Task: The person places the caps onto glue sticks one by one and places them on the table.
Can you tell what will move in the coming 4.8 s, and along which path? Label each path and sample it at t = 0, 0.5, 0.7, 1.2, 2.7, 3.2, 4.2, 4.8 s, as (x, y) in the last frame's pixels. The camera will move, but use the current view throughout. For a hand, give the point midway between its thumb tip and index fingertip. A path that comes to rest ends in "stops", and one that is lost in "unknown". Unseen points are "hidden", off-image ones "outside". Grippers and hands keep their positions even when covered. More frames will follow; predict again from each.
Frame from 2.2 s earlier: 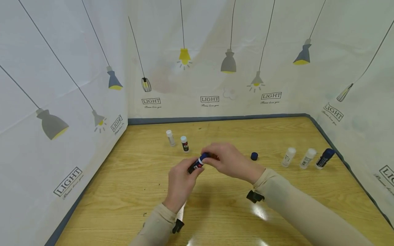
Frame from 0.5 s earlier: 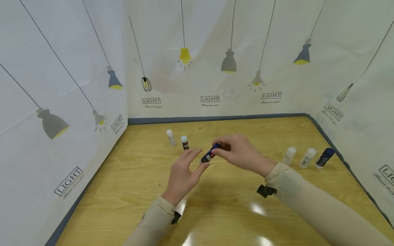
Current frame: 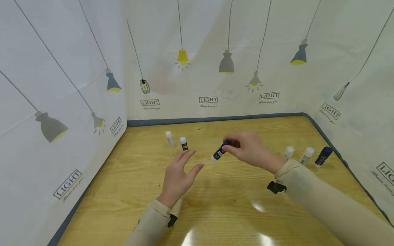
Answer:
dark glue stick with red and white label: (219, 153) (232, 148) (236, 148) (247, 145) (269, 157) (272, 158) (271, 162) (271, 162)
dark blue cap: (227, 143) (240, 139) (243, 139) (254, 137) (273, 146) (275, 148) hidden hidden
left hand: (201, 156) (200, 158) (200, 157) (198, 157) (190, 149) (188, 147) (185, 141) (187, 141)
right hand: (221, 147) (233, 142) (236, 142) (246, 140) (265, 149) (267, 151) (265, 142) (260, 143)

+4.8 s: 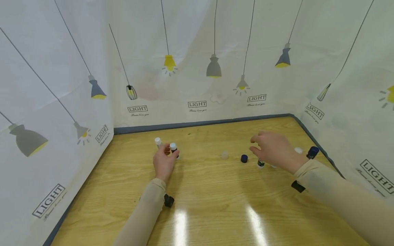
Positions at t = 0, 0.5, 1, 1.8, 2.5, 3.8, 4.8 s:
dark blue glue stick: (175, 150) (174, 150) (170, 147) (165, 147) (155, 155) (158, 159) (171, 162)
dark blue cap: (244, 159) (244, 159) (244, 159) (244, 159) hidden (238, 156) (238, 148)
left hand: (177, 146) (178, 147) (174, 144) (170, 145) (161, 153) (164, 157) (176, 159)
right hand: (249, 146) (248, 148) (245, 147) (234, 149) (235, 155) (238, 155) (233, 148)

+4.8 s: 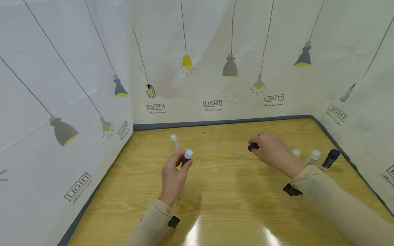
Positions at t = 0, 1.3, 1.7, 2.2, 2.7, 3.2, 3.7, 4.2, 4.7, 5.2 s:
dark blue glue stick: (187, 157) (204, 163) (206, 163) (209, 165) (208, 167) (208, 168) (210, 169) (211, 170) (212, 171) (214, 168)
dark blue cap: (252, 147) (233, 145) (229, 147) (223, 155) (219, 158) (219, 160) stops
left hand: (191, 155) (208, 161) (210, 161) (213, 163) (214, 164) (215, 165) stops
right hand: (247, 147) (229, 146) (226, 148) (220, 155) (217, 158) (217, 160) stops

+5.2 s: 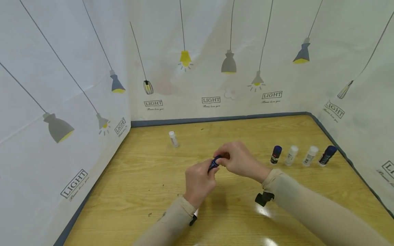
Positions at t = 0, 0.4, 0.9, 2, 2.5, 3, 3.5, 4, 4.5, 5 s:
dark blue glue stick: (213, 165) (218, 164) (236, 156) (258, 154) (261, 158) (261, 160) stops
dark blue cap: (218, 159) (225, 157) (244, 146) (264, 145) (264, 148) (263, 151) (264, 151) (264, 152) hidden hidden
left hand: (216, 165) (222, 162) (223, 151) (195, 133) (186, 131) (177, 132) (175, 134) (178, 138) stops
right hand: (215, 158) (219, 157) (237, 147) (256, 146) (257, 150) (256, 151) (256, 151) (257, 151) (250, 143) (238, 139)

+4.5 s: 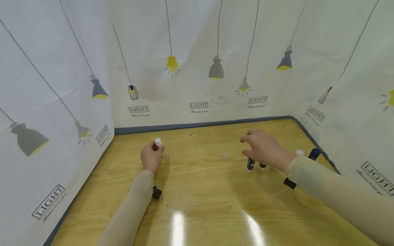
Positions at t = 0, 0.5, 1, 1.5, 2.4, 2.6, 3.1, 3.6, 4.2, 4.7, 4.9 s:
white glue stick: (158, 143) (160, 146) (156, 149) (158, 154) (163, 155) (165, 155) (172, 156) (178, 155) (193, 155) (203, 160) (205, 160)
translucent white cap: (225, 156) (225, 156) hidden hidden hidden hidden (228, 145) (231, 144) (223, 142) (215, 148) (213, 151)
left hand: (164, 144) (165, 145) (163, 147) (165, 151) (167, 154) (169, 154) (175, 154) (181, 153) (194, 154) (203, 159) (205, 159)
right hand: (240, 147) (228, 144) (219, 148) (219, 155) (221, 151) (222, 149) (226, 143) (225, 143) (218, 141) (211, 148) (211, 151)

